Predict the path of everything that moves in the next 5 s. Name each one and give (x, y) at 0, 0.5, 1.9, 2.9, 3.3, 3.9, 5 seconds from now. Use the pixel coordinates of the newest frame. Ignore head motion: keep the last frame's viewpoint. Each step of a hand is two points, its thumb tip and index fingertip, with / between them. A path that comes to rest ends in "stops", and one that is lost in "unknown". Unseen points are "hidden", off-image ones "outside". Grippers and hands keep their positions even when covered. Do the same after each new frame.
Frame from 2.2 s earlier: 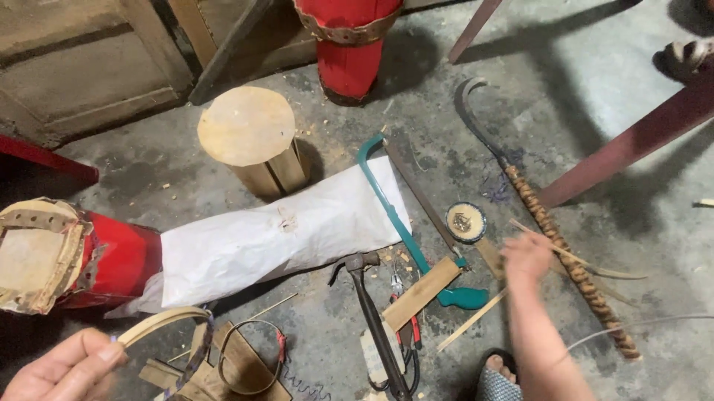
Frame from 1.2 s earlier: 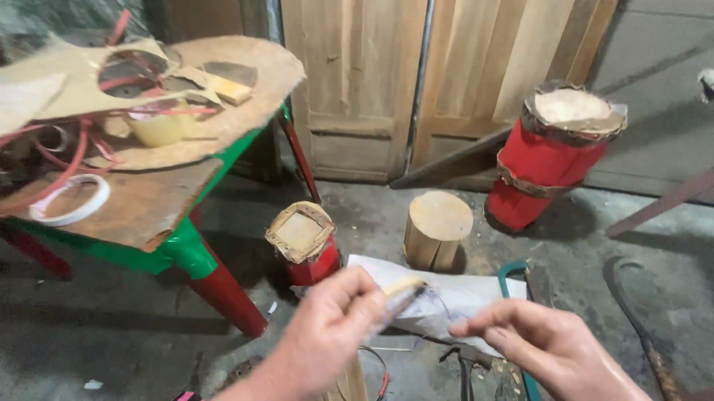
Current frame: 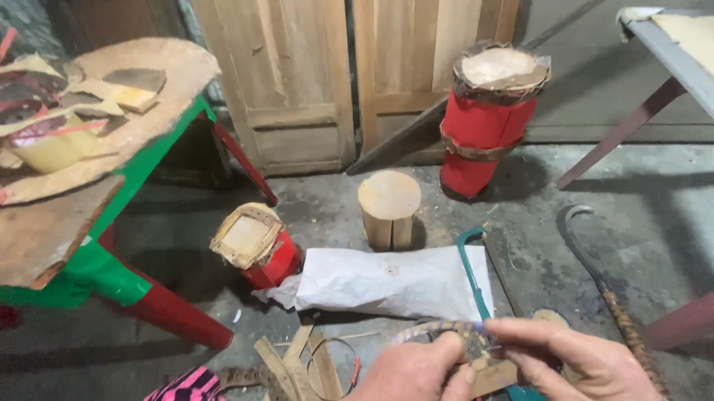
bamboo hoop partly wrapped in purple: (448, 343) (425, 323) (449, 388) (429, 346) (431, 340) (432, 336) (473, 345)
purple string: (480, 327) (468, 341) (462, 360) (466, 342) (454, 346) (449, 356) (460, 333)
left hand: (461, 372)/(462, 356) (459, 368)/(447, 366) (443, 358)/(441, 390) (459, 377)/(433, 384) (454, 364)/(430, 371) (450, 358)/(429, 366) (458, 348)/(468, 357)
right hand: (524, 362)/(495, 328) (491, 340)/(476, 344) (486, 359)/(484, 361) (489, 349)/(483, 354) (476, 360)/(465, 352) (472, 365)/(466, 364) (475, 339)/(465, 339)

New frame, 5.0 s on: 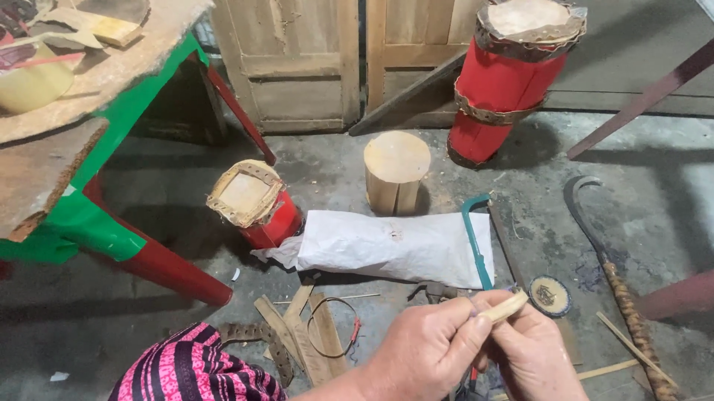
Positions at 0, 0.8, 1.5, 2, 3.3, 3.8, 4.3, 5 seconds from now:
bamboo hoop partly wrapped in purple: (489, 317) (475, 314) (456, 297) (432, 296) (457, 319) (453, 321) (444, 272) (460, 282)
left hand: (480, 321)/(489, 330) (458, 300)/(462, 298) (439, 283)/(440, 243) (476, 337)/(502, 275) (456, 335)/(456, 340) (449, 332)/(457, 339) (436, 297)/(451, 307) (442, 300)/(459, 311)
right hand: (487, 311)/(476, 311) (483, 320)/(468, 309) (501, 328)/(489, 300) (527, 336)/(500, 312) (488, 334)/(478, 331) (488, 326)/(477, 316) (486, 310)/(469, 336) (485, 311)/(458, 305)

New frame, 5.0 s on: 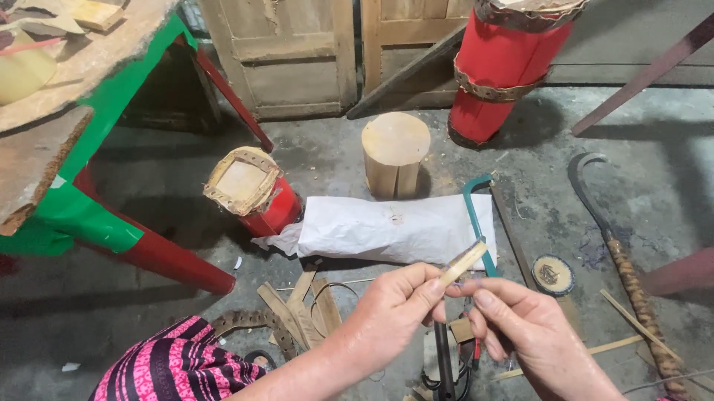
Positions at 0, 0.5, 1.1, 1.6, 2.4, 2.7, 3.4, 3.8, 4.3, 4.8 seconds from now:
bamboo hoop partly wrapped in purple: (457, 267) (465, 284) (462, 279) (458, 276) (449, 246) (426, 249) (481, 340) (475, 357) (427, 283) (445, 283)
purple string: (462, 283) (482, 327) (466, 303) (461, 287) (458, 284) (457, 283) (488, 341) (482, 356) (426, 258) (450, 292)
left hand: (439, 285)/(457, 297) (467, 323)/(469, 335) (452, 306)/(451, 319) (460, 299)/(447, 315) (464, 297)/(475, 284) (441, 276)/(448, 274) (470, 340)/(471, 338) (467, 351)/(477, 354) (410, 259)/(424, 259) (426, 285)/(436, 281)
right hand: (483, 296)/(456, 291) (481, 302)/(465, 300) (479, 313)/(461, 295) (482, 303)/(467, 292) (489, 291)/(479, 295) (476, 312)/(461, 314) (477, 317)/(470, 328) (456, 347)/(455, 353) (472, 314)/(461, 286) (471, 318)/(452, 320)

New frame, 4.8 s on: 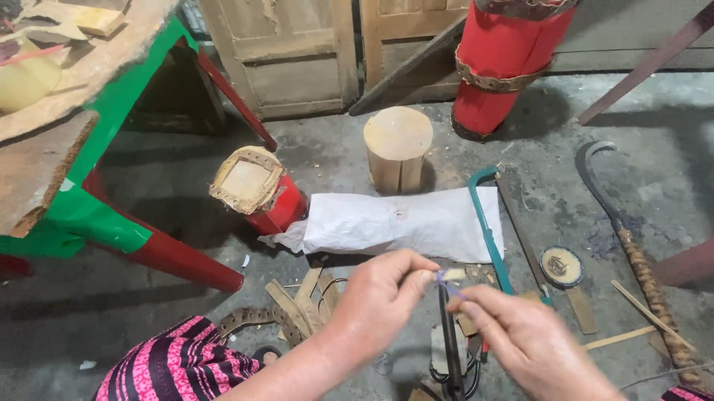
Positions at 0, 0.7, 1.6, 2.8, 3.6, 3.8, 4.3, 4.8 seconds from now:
bamboo hoop partly wrapped in purple: (441, 276) (439, 312) (444, 316) (453, 318) (421, 279) (404, 277) (429, 285) (435, 289)
purple string: (448, 285) (447, 302) (453, 306) hidden (430, 279) (473, 276) (447, 280) (452, 308)
left hand: (421, 279)/(432, 275) (429, 296)/(433, 304) (425, 304)/(432, 310) (458, 328)/(464, 316) (404, 256)/(418, 251) (392, 257)/(405, 253) (412, 265)/(427, 262) (424, 287)/(437, 282)
right hand: (470, 311)/(451, 314) (483, 322)/(460, 302) (477, 301)/(458, 293) (466, 300)/(452, 313) (465, 325)/(454, 326) (531, 317)/(502, 340) (537, 289)/(510, 267) (485, 328)/(470, 318)

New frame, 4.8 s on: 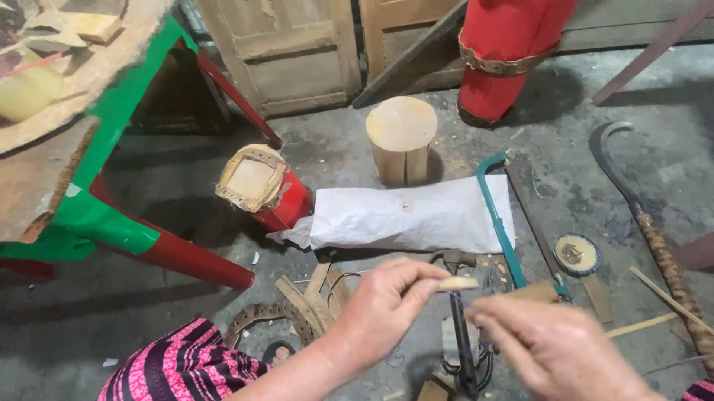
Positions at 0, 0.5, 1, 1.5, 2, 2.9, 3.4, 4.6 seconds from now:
bamboo hoop partly wrapped in purple: (441, 285) (467, 343) (403, 280) (411, 287) (481, 362) (429, 325) (401, 288) (394, 276)
purple string: (460, 303) (467, 315) (439, 272) (430, 301) (489, 320) (426, 263) (452, 288) (421, 245)
left hand: (429, 283)/(443, 278) (460, 320)/(437, 347) (377, 240)/(377, 266) (392, 253)/(395, 281) (451, 342)/(463, 360) (409, 278)/(410, 308) (385, 260)/(385, 286) (362, 242)/(364, 272)
right hand: (493, 324)/(478, 313) (480, 297)/(472, 301) (463, 311)/(448, 265) (450, 316)/(450, 348) (528, 250)/(528, 293) (421, 319)/(433, 262) (536, 333)/(509, 308) (467, 281)/(461, 247)

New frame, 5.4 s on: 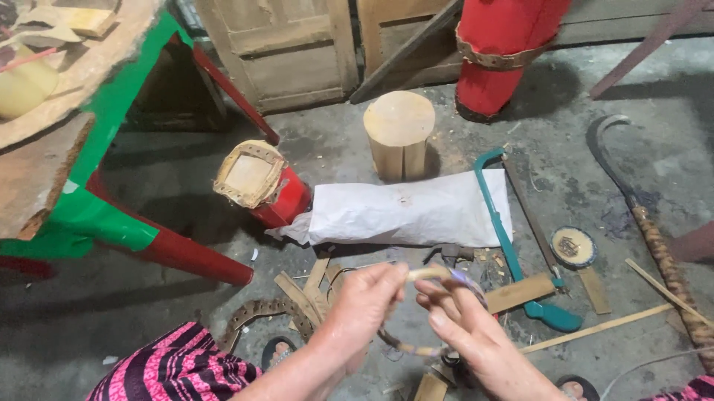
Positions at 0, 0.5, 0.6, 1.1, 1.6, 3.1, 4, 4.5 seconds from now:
bamboo hoop partly wrapped in purple: (431, 312) (407, 287) (395, 284) (453, 321) (402, 306) (402, 331) (434, 341) (423, 326)
purple string: (457, 276) (425, 284) (424, 294) (464, 304) (436, 273) (388, 282) (443, 302) (444, 276)
left hand: (400, 268)/(404, 294) (382, 256)/(383, 284) (370, 251)/(370, 281) (428, 323)/(433, 342) (389, 281)/(386, 306) (385, 286)/(377, 309) (410, 328)/(386, 356) (401, 323)/(396, 322)
right hand: (438, 315)/(430, 274) (441, 312)/(417, 328) (456, 313)/(439, 341) (508, 249)/(518, 253) (467, 257)/(471, 243) (440, 348)/(420, 334) (458, 286)/(449, 291) (450, 293)/(450, 302)

